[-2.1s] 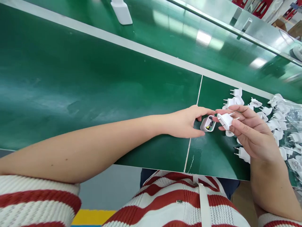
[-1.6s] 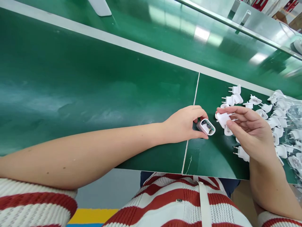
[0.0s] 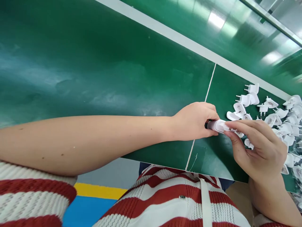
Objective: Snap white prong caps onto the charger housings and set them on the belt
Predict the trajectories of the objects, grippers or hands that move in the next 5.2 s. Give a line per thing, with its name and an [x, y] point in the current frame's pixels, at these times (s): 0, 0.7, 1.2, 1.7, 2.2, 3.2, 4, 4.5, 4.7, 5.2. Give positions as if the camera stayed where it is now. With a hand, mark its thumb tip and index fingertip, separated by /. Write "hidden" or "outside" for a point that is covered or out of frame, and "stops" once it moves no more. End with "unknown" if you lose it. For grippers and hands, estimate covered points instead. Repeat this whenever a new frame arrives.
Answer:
white charger housing: [212, 125] [211, 125] [208, 125] hidden [219, 14] hidden hidden hidden hidden hidden
white prong cap: [222, 126] [221, 127] [219, 127] hidden [226, 1] hidden hidden hidden hidden hidden
white prong cap: hidden hidden hidden hidden hidden [223, 119] [221, 121] [223, 126] [221, 123] [226, 115]
left hand: [217, 133]/[215, 129] [218, 133]/[217, 129] [218, 133]/[217, 128] [223, 119]/[221, 108] [207, 29]/[203, 19] [215, 145]/[227, 108] [218, 128]/[226, 117] [224, 127]/[220, 125] [227, 123]/[220, 120] [239, 117]/[219, 108]
right hand: [229, 133]/[224, 123] [231, 133]/[224, 122] [231, 130]/[222, 123] [234, 123]/[240, 105] [228, 129]/[220, 119] [221, 136]/[245, 127] [231, 132]/[236, 113] [241, 134]/[235, 122] [237, 131]/[233, 119] [239, 127]/[236, 119]

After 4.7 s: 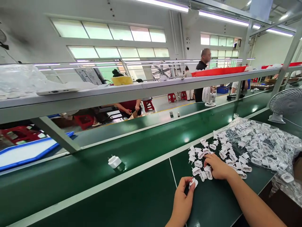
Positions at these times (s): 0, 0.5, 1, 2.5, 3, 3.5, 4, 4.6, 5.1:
white prong cap: [193, 183] [191, 176] [187, 176] [185, 176] [192, 166] [184, 176] [189, 186] [195, 189] [195, 189]
left hand: [194, 180]/[194, 181] [192, 172]/[188, 175] [189, 172]/[185, 175] [183, 174]/[185, 172] [186, 173]/[187, 174] [190, 177]/[188, 171] [190, 184]/[191, 177] [199, 188]/[197, 179] [201, 189]/[200, 178]
right hand: [214, 172]/[205, 168] [211, 169]/[205, 166] [192, 173]/[187, 166] [196, 172]/[191, 175] [193, 174]/[191, 173] [199, 160]/[195, 156] [203, 161]/[197, 160] [227, 174]/[218, 165] [203, 176]/[201, 169]

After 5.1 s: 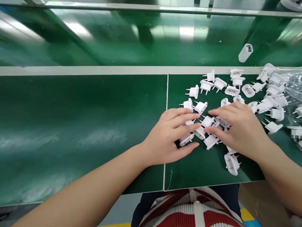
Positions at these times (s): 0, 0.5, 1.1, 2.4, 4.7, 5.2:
white prong cap: [208, 122] [209, 121] [202, 120] [202, 120] hidden hidden
white prong cap: hidden hidden hidden [257, 89] [244, 89] [295, 104]
left hand: [197, 141]/[202, 129] [198, 139]/[202, 131] [197, 140]/[206, 127] [192, 134]/[201, 131] unknown
right hand: [207, 126]/[209, 116] [209, 128]/[211, 113] [230, 105]/[227, 92] [257, 91]/[245, 90] [238, 85]/[240, 99] outside/[301, 104]

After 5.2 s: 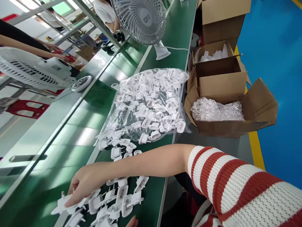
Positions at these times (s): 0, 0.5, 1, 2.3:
white prong cap: [64, 204] outside outside outside
right hand: outside/[68, 196] outside outside outside

